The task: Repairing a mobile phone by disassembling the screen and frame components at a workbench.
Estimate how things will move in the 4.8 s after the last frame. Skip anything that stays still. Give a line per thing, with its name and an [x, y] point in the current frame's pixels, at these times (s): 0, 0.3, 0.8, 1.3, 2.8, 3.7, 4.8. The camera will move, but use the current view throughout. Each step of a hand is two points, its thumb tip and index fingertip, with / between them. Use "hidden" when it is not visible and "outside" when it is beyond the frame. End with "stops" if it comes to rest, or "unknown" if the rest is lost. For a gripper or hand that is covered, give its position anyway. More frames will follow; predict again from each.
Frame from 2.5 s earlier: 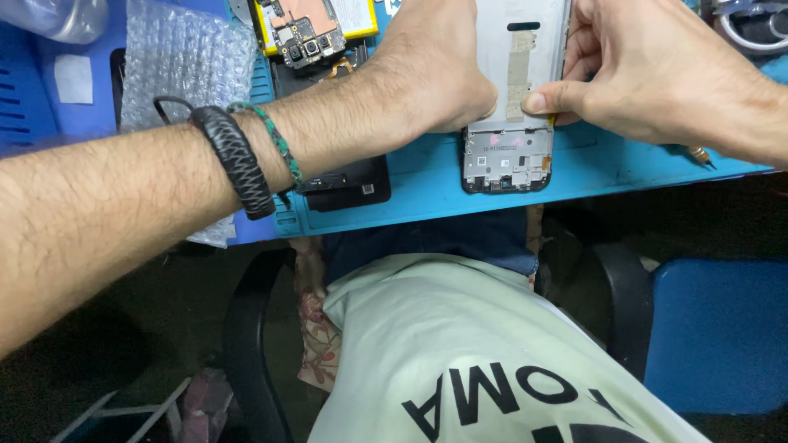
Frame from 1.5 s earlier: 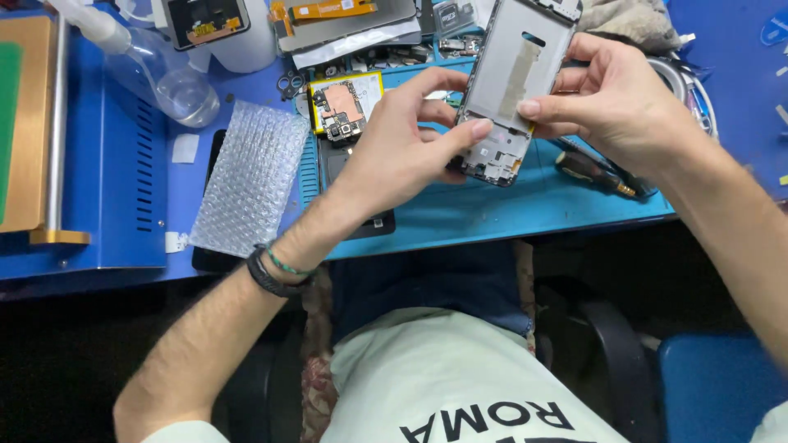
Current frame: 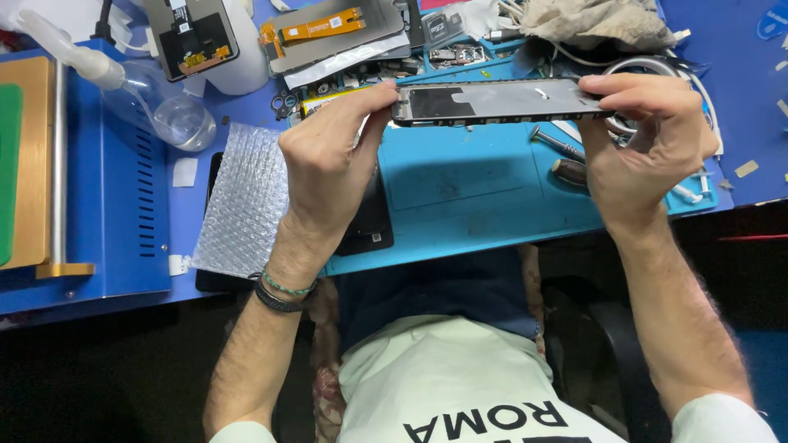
phone midframe chassis: [502, 102] [500, 100] [504, 100] [511, 123] [514, 82] [487, 78] [349, 180]
left hand: [388, 99]/[392, 91] [390, 100]/[395, 92] [392, 103]/[397, 94] [502, 169]/[509, 165] [411, 85]/[410, 73] [435, 195]/[443, 180] [319, 185]/[372, 126]
right hand: [591, 96]/[615, 102] [591, 93]/[618, 101] [577, 83]/[611, 95] [525, 91]/[540, 96] [578, 65]/[604, 64] [494, 135]/[446, 98] [433, 149]/[385, 170]

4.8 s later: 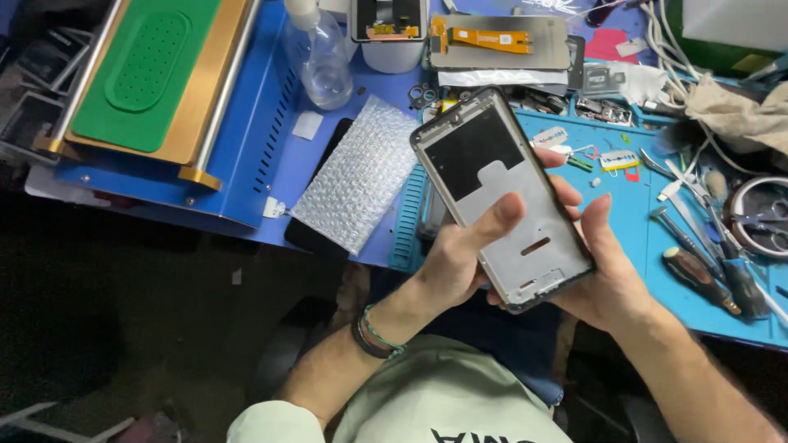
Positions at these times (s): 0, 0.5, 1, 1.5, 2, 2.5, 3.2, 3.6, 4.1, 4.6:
phone midframe chassis: [502, 199] [364, 190] [348, 181] [577, 132] [652, 149] [593, 122] [608, 123] [645, 139] [675, 153] [701, 161]
phone display panel with flex cable: [389, 15] [389, 15] outside [650, 114] [690, 149] outside [757, 167] [758, 168] [735, 167] [717, 159]
left hand: [515, 201]/[560, 160] [394, 185]/[414, 152] [392, 180]/[396, 146] [663, 164]/[627, 94] [741, 196]/[720, 111] [528, 70]/[650, 83] [559, 76]/[647, 72] [637, 107]/[671, 90] [713, 109]/[700, 87] [731, 107]/[710, 100]
right hand: [598, 201]/[517, 199] [418, 4]/[417, 50] [451, 2]/[450, 15] [674, 219]/[690, 186] [687, 263]/[712, 207] [731, 269]/[749, 165] [692, 280]/[740, 170] [691, 266]/[739, 162] [708, 224]/[723, 129] [695, 207]/[709, 119]

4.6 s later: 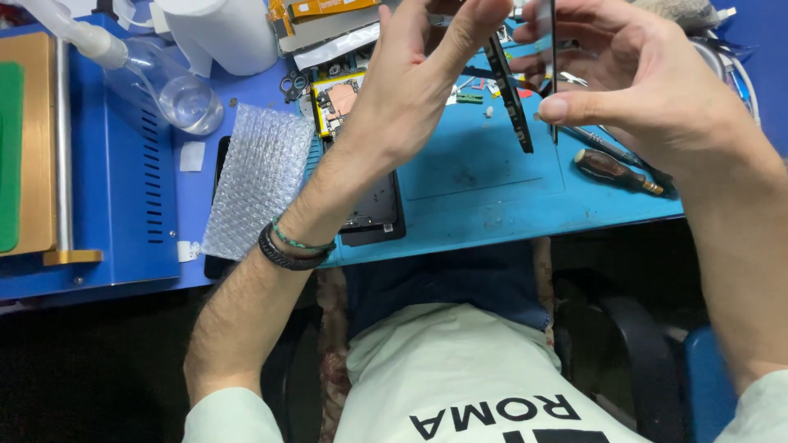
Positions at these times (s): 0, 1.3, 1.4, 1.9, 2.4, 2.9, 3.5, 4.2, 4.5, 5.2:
phone midframe chassis: [504, 71] [497, 51] [498, 53] [487, 47] [491, 43] [491, 46] [519, 46] [552, 46] [550, 46] [571, 40]
phone display panel with flex cable: [550, 55] [505, 49] [506, 51] [493, 45] [496, 37] [492, 23] [519, 25] [553, 21] [551, 21] [577, 14]
left hand: [482, 9]/[499, 1] [487, 9]/[492, 10] [492, 5]/[491, 14] [467, 6]/outside [463, 13]/outside [440, 34]/outside [449, 46]/outside [411, 12]/[422, 4] [401, 2]/[421, 16] [567, 43]/[553, 31]
right hand: [542, 114]/[529, 16] [517, 130]/[498, 29] [518, 134]/[499, 33] [522, 117]/[502, 26] [513, 151]/[506, 26] [558, 54]/[592, 6] [622, 12]/outside [677, 8]/outside [665, 11]/outside [667, 8]/outside

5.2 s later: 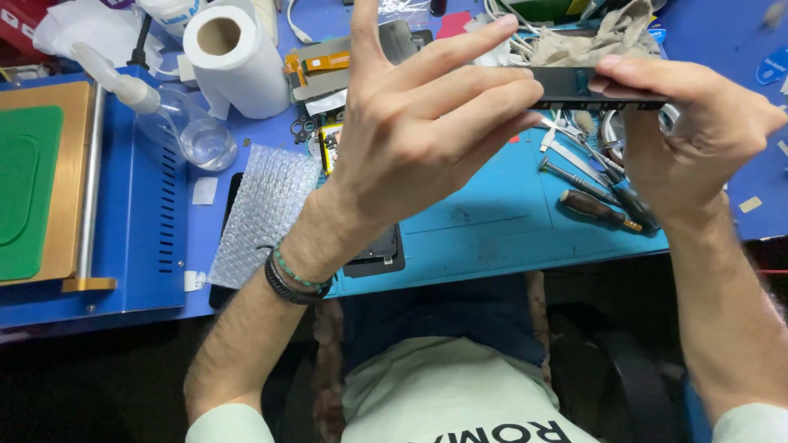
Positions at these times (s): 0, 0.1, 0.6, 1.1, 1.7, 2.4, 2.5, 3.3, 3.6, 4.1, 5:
phone midframe chassis: [548, 103] [549, 103] [547, 103] [547, 105] [561, 108] [630, 120] [626, 116] [605, 98] [589, 108] [544, 117] [558, 104]
phone display panel with flex cable: [552, 84] [551, 83] [548, 83] [546, 83] [558, 87] [630, 115] [625, 109] [605, 83] [589, 87] [544, 92] [561, 82]
left hand: [543, 110]/[532, 100] [544, 106]/[532, 100] [528, 78]/[528, 110] [546, 93]/[517, 108] [447, 81]/[462, 73] [540, 114]/[566, 88] [609, 126]/[615, 98] [460, 112]/[465, 55] [424, 91]/[436, 82] [401, 83]/[414, 83] [552, 115]/[541, 98]
right hand: [626, 79]/[617, 67] [628, 79]/[616, 69] [632, 75]/[617, 69] [627, 81]/[618, 69] [635, 63]/[635, 63] [597, 96]/[594, 37] [640, 122]/[664, 12] [751, 86]/[756, 65] [657, 71]/[693, 71] [642, 88]/[673, 98] [640, 73]/[658, 87]

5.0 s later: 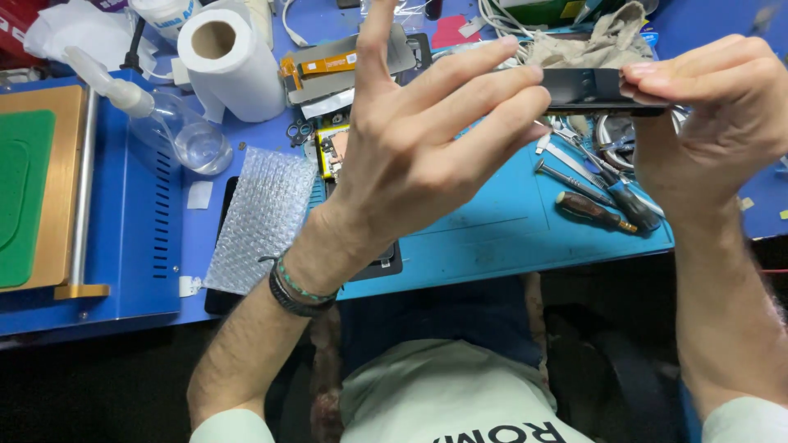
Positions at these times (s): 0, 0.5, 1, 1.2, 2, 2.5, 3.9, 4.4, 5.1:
phone midframe chassis: [554, 108] [548, 112] [540, 121] [540, 122] [529, 107] [543, 120] [544, 184] [522, 131] [513, 127]
phone display panel with flex cable: [557, 86] [545, 84] [540, 90] [540, 88] [528, 95] [543, 114] [544, 191] [518, 162] [510, 151]
left hand: [549, 119]/[538, 103] [540, 99]/[537, 103] [542, 115]/[519, 116] [508, 112]/[503, 111] [472, 112]/[475, 142] [475, 191]/[465, 147] [398, 156]/[411, 148] [387, 148]/[387, 140] [389, 149]/[384, 136]
right hand: [634, 77]/[652, 91] [637, 81]/[661, 89] [638, 80]/[667, 94] [649, 85]/[674, 96] [665, 101]/[684, 115] [640, 168]/[669, 166] [615, 191]/[639, 231] [627, 174]/[648, 176] [617, 143]/[636, 125]

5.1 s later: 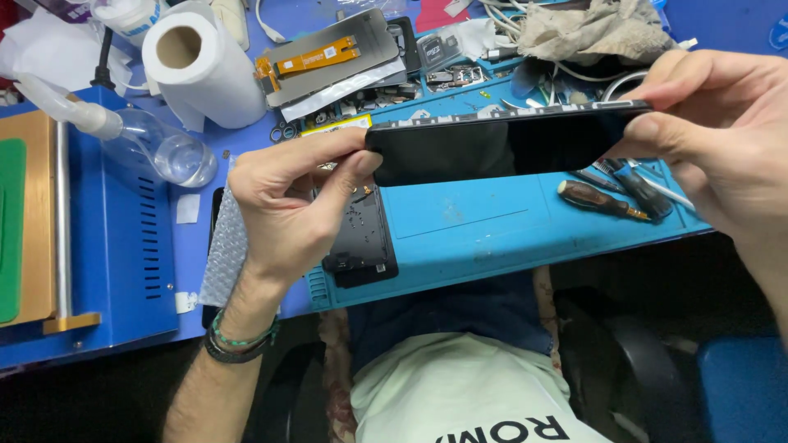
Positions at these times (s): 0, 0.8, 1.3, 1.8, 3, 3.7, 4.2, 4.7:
phone midframe chassis: [507, 118] [533, 140] [524, 163] [575, 160] [525, 140] [489, 144] [511, 168] [515, 123]
phone display panel with flex cable: [505, 145] [523, 160] [526, 170] [576, 169] [527, 164] [490, 149] [512, 181] [512, 197]
left hand: [371, 154]/[364, 140] [371, 170]/[369, 154] [383, 186]/[391, 174] [381, 214]/[376, 162] [511, 246]/[463, 64] [491, 201]/[465, 104] [536, 228]/[494, 122] [526, 196]/[484, 69]
right hand: [626, 127]/[648, 105] [662, 127]/[660, 109] unknown

